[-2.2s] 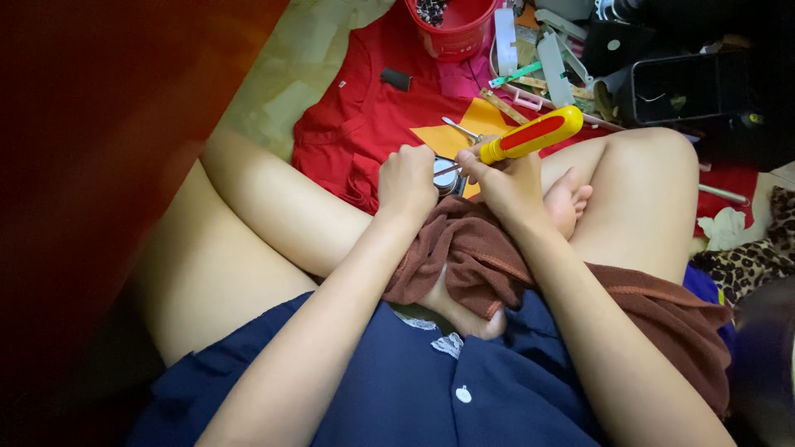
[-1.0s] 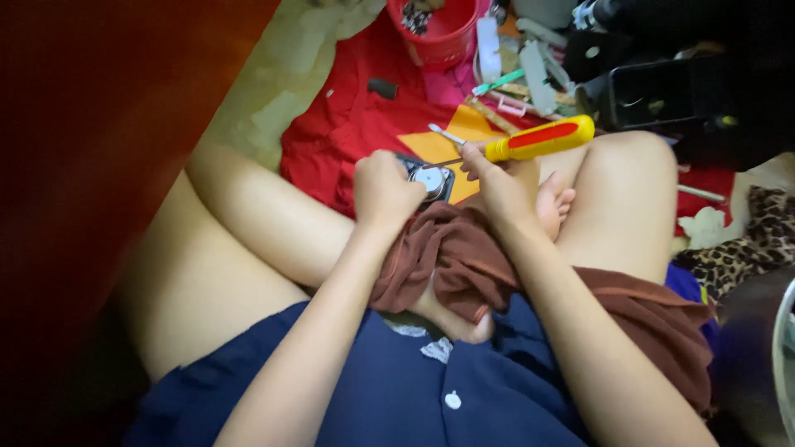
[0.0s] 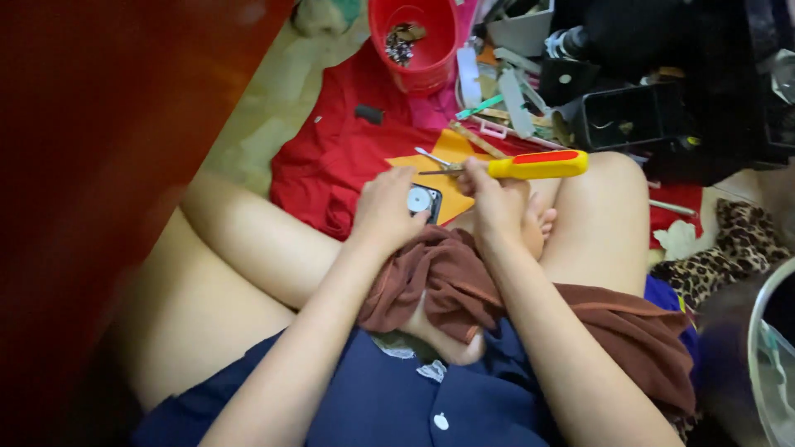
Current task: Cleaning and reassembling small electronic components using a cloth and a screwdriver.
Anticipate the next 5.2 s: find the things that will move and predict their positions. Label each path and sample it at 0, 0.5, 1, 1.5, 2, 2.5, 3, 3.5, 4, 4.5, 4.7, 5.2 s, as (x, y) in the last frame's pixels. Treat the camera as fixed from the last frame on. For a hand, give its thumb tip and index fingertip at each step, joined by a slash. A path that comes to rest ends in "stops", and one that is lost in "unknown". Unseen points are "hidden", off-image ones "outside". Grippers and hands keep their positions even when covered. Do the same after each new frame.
yellow-handled screwdriver: (509, 166) (508, 170) (461, 162) (440, 167) stops
small round metal speaker: (419, 200) (420, 197) (364, 174) (355, 172) (351, 160) (357, 160) (355, 178) (388, 198) (413, 214) (393, 210) (395, 211) (401, 213)
black plastic frame with round hole: (427, 206) (422, 209) (364, 189) (354, 170) (390, 175) (337, 198) stops
brown cloth: (447, 283) (447, 283) (447, 283) (447, 283) (447, 283) (447, 283) (440, 294) (511, 288) (512, 283) (510, 278) (510, 282) (510, 286)
left hand: (423, 215)/(412, 174) (416, 211)/(407, 184) (344, 164)/(365, 167) (342, 157)/(364, 162) (323, 155)/(348, 157) (320, 145)/(368, 145) (326, 143)/(368, 181) (385, 177)/(411, 162) (414, 200)/(424, 194) (395, 172)/(417, 182) (388, 192)/(407, 194) (396, 194)/(405, 209)
right hand: (472, 160)/(472, 169) (489, 146)/(478, 155) (445, 150)/(439, 163) (364, 209)/(392, 160) (405, 145)/(418, 154) (439, 158)/(441, 154) (410, 292)/(384, 276) (367, 229)/(369, 189) (436, 185)/(418, 209) (418, 189)/(400, 172) (378, 216)/(378, 180) (369, 230)/(357, 193)

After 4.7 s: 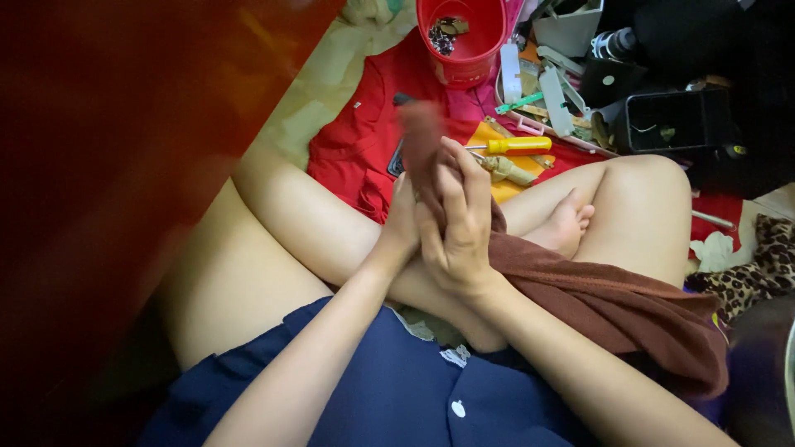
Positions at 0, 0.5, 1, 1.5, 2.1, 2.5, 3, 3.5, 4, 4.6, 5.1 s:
small round metal speaker: (438, 194) (442, 197) (447, 200) (437, 204) (414, 188) (398, 177) (387, 168) (442, 183) (502, 166) (667, 121) (655, 126)
brown cloth: (547, 273) (547, 277) (548, 278) (542, 274) (541, 273) (543, 266) (497, 270) stops
left hand: (430, 177)/(447, 182) (438, 180)/(444, 195) (446, 188)/(451, 186) (448, 188)/(454, 198) (436, 191)/(447, 191) (357, 158)/(388, 166) (369, 150)/(400, 167) (433, 144)/(445, 190) (421, 163)/(459, 189) (446, 179)/(458, 199) (447, 179)/(459, 199)
right hand: (425, 195)/(429, 158) (415, 208)/(408, 168) (476, 178)/(461, 151) (453, 188)/(443, 155) (432, 197)/(416, 167) (519, 143)/(507, 136) (479, 174)/(442, 209) (463, 173)/(458, 211) (525, 159)/(517, 188) (700, 111)/(679, 139) (680, 119)/(683, 137)

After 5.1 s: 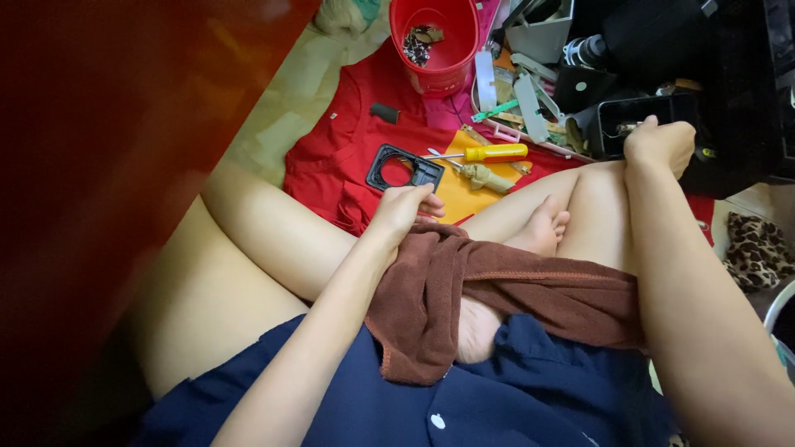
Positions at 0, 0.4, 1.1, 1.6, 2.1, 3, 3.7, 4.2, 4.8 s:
black plastic frame with round hole: (405, 171) (405, 171) (405, 171) (405, 171) (405, 171) (405, 171) (421, 186) stops
small flat dark brush: (385, 113) (385, 113) (385, 113) (385, 113) (392, 114) (414, 139) (434, 176) (441, 165) (447, 141)
left hand: (425, 184)/(438, 205) (428, 187)/(438, 205) (430, 191)/(436, 209) (392, 137)/(386, 128) (400, 124)/(389, 105) (415, 148)/(400, 137) (412, 223)/(415, 159) stops
right hand: (653, 121)/(656, 138) (635, 132)/(639, 144) (588, 131)/(611, 149) (595, 135)/(612, 146) (600, 130)/(603, 137) (420, 141)/(426, 144) (437, 177)/(440, 156) (450, 165)/(441, 155) (455, 141)/(450, 128)

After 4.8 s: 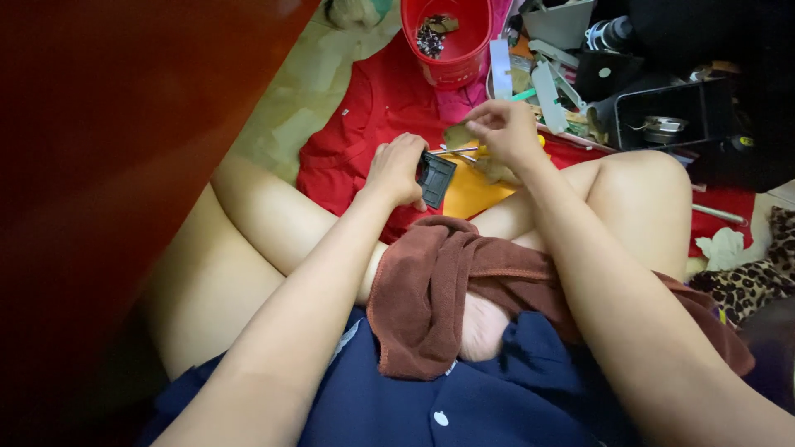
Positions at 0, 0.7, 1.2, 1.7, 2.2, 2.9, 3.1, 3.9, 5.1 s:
small flat dark brush: (460, 134) (457, 156) (453, 165) (449, 175) (457, 149) (455, 155) (461, 140) (453, 164) (455, 159)
right hand: (469, 134)/(464, 121) (467, 146)/(467, 135) (458, 156)/(456, 145) (454, 166)/(449, 157) (469, 140)/(465, 128) (464, 150)/(460, 137) (471, 133)/(471, 121) (461, 159)/(457, 147) (466, 149)/(462, 140)

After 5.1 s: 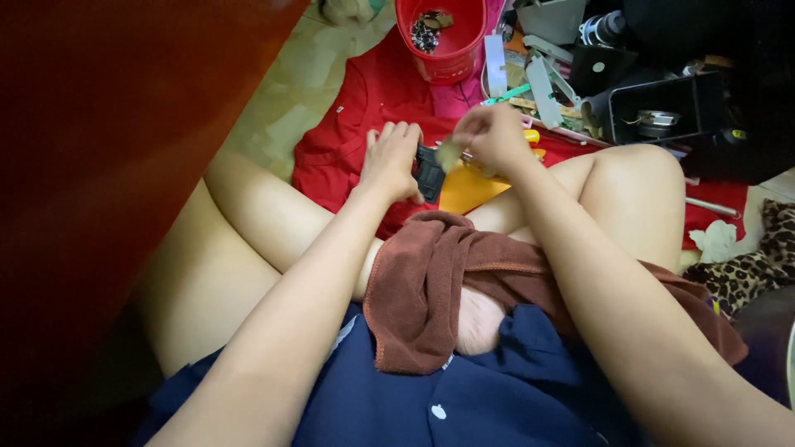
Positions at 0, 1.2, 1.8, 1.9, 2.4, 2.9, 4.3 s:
black plastic frame with round hole: (427, 173) (405, 140) (398, 135) (407, 137) (405, 135) (396, 123) (409, 104)
small flat dark brush: (450, 153) (449, 119) (455, 98) (439, 121) (435, 133) (442, 121) (456, 101)
left hand: (420, 207)/(418, 146) (370, 116)/(377, 132) (362, 113)/(377, 130) (368, 108)/(386, 128) (368, 111)/(384, 128) (365, 115)/(388, 120) (387, 106)/(404, 105)
right hand: (460, 143)/(456, 133) (463, 120)/(468, 111) (469, 104)/(476, 98) (455, 127)/(459, 117) (451, 138)/(453, 130) (451, 128)/(461, 118) (468, 105)/(480, 102)

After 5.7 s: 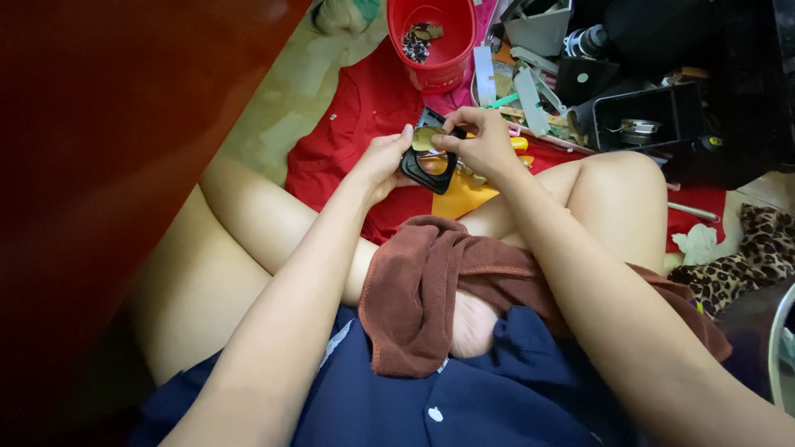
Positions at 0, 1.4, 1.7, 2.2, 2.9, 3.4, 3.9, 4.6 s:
black plastic frame with round hole: (430, 151) (419, 129) (434, 123) (452, 139) (442, 153) (439, 149) (436, 144) (426, 137)
small flat dark brush: (426, 139) (505, 92) (463, 96) (455, 116) (449, 119) (453, 116) (458, 116) (434, 143)
left hand: (407, 123)/(420, 136) (386, 104)/(409, 125) (445, 137)/(431, 140) (441, 137)/(437, 128) (424, 117)/(436, 157) (420, 108)/(432, 156) (413, 108)/(432, 155) (388, 106)/(416, 144)
right hand: (438, 144)/(445, 129) (505, 101)/(521, 94) (467, 103)/(478, 108) (460, 117)/(468, 122) (448, 123)/(462, 110) (445, 123)/(453, 111) (451, 121)/(454, 105) (436, 155)/(450, 114)

